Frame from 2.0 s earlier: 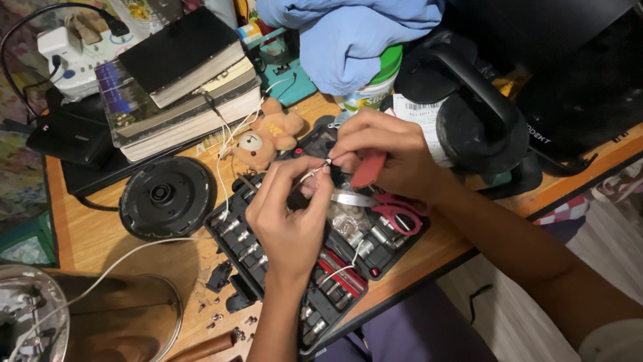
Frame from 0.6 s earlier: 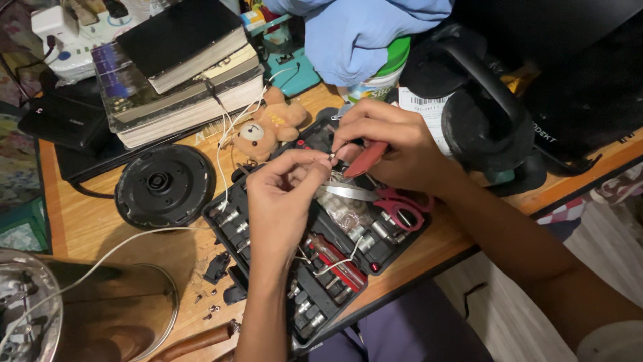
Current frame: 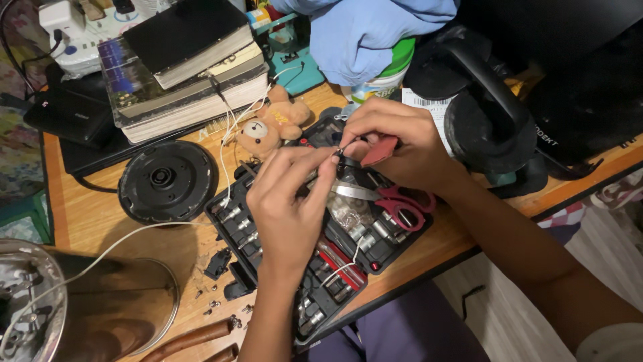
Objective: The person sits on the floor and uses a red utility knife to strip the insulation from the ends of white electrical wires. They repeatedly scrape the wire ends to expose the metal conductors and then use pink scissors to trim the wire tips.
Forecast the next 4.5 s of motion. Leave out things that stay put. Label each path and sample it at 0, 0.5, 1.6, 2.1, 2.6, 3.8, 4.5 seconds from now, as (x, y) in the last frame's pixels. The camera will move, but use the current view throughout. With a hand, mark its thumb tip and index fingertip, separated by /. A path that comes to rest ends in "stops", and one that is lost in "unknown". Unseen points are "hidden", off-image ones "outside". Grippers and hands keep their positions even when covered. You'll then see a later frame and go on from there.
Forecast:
red utility knife: (380, 151) (381, 155) (372, 157) (397, 142) (389, 137) (383, 152) (353, 119)
short white electrical wire: (323, 163) (317, 169) (314, 166) (311, 167) (307, 167) (307, 182) (259, 169)
left hand: (332, 157)/(327, 147) (336, 160)/(329, 153) (324, 168)/(317, 161) (327, 164)/(321, 157) (321, 160)/(316, 153) (328, 162)/(316, 168) (264, 154)/(264, 147)
right hand: (344, 150)/(349, 138) (350, 150)/(352, 142) (338, 146)/(337, 142) (348, 146)/(344, 142) (343, 148)/(342, 144) (344, 149)/(345, 140) (350, 134)/(340, 109)

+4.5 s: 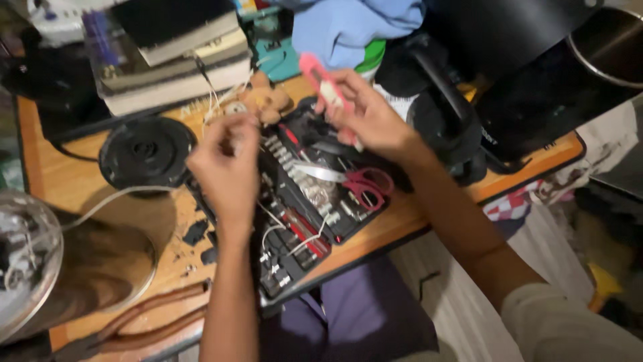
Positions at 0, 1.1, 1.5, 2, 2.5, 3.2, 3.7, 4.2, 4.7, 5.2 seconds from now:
red utility knife: (328, 88) (277, 177) stops
short white electrical wire: (241, 136) (233, 157) (220, 232) (258, 216) (250, 222) (248, 225) (250, 220) (259, 219) (277, 212) (290, 218)
pink lighter: hidden (357, 133) (357, 133) (357, 133) (357, 133) (357, 133) (345, 112) (390, 143) (353, 229) (340, 219)
left hand: (247, 122)/(247, 116) (241, 132)/(239, 127) (232, 212)/(232, 208) (269, 222)/(269, 216) (259, 232)/(261, 230) (266, 237)/(265, 231) (256, 227)/(257, 220) (258, 219)/(266, 213) (273, 210)/(286, 211) (291, 224)/(298, 236)
right hand: (327, 111)/(320, 87) (281, 175)/(275, 145) (410, 186)/(410, 179) (364, 216)/(362, 210) (386, 207)/(383, 199) (372, 179)/(370, 177) (354, 107)/(348, 94) (395, 130)/(379, 127) (346, 194)/(325, 212) (308, 217)/(295, 206)

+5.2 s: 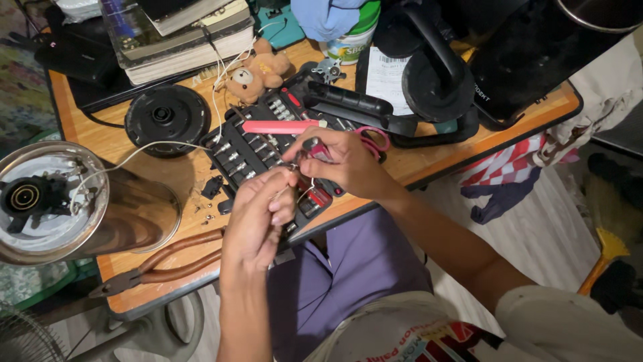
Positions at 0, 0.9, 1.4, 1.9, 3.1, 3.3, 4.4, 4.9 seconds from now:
short white electrical wire: (285, 169) (296, 172) (299, 177) (300, 179) (285, 203) (286, 204) (266, 199) (276, 189)
pink lighter: (320, 152) (325, 156) (321, 162) (315, 170) (328, 192) (328, 196) (318, 182) (334, 169)
left hand: (286, 174)/(293, 185) (291, 177)/(286, 170) (294, 182)/(287, 178) (299, 186)/(290, 179) (294, 190)/(286, 188) (295, 191)/(287, 189) (275, 186)/(270, 182) (287, 173)/(282, 169)
right hand: (301, 168)/(289, 158) (311, 165)/(305, 162) (310, 169)/(310, 166) (309, 178)/(305, 165) (306, 184)/(306, 177) (305, 183)/(305, 177) (326, 173)/(311, 181) (337, 162)/(321, 169)

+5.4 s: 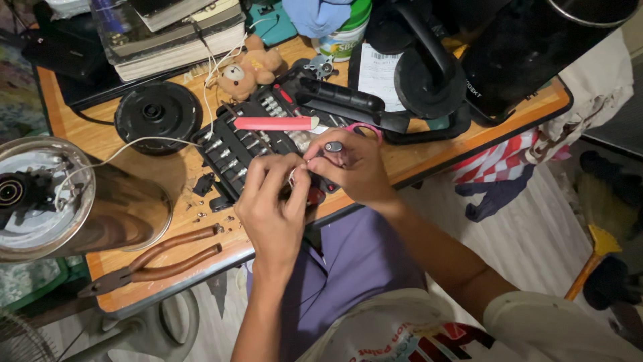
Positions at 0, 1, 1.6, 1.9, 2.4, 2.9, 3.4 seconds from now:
short white electrical wire: (292, 176) (282, 184) (285, 168) (284, 164) (303, 151) stops
pink lighter: (337, 153) (343, 153) (325, 163) stops
left hand: (300, 167)/(294, 159) (294, 167)/(289, 163) (297, 149)/(294, 145) (297, 144)/(291, 140) (303, 146)/(299, 140) stops
right hand: (312, 163)/(311, 152) (340, 143)/(328, 159) (327, 145)/(325, 167) (328, 144)/(326, 167) (324, 143)/(322, 163) (325, 144)/(321, 164) (327, 144)/(317, 164)

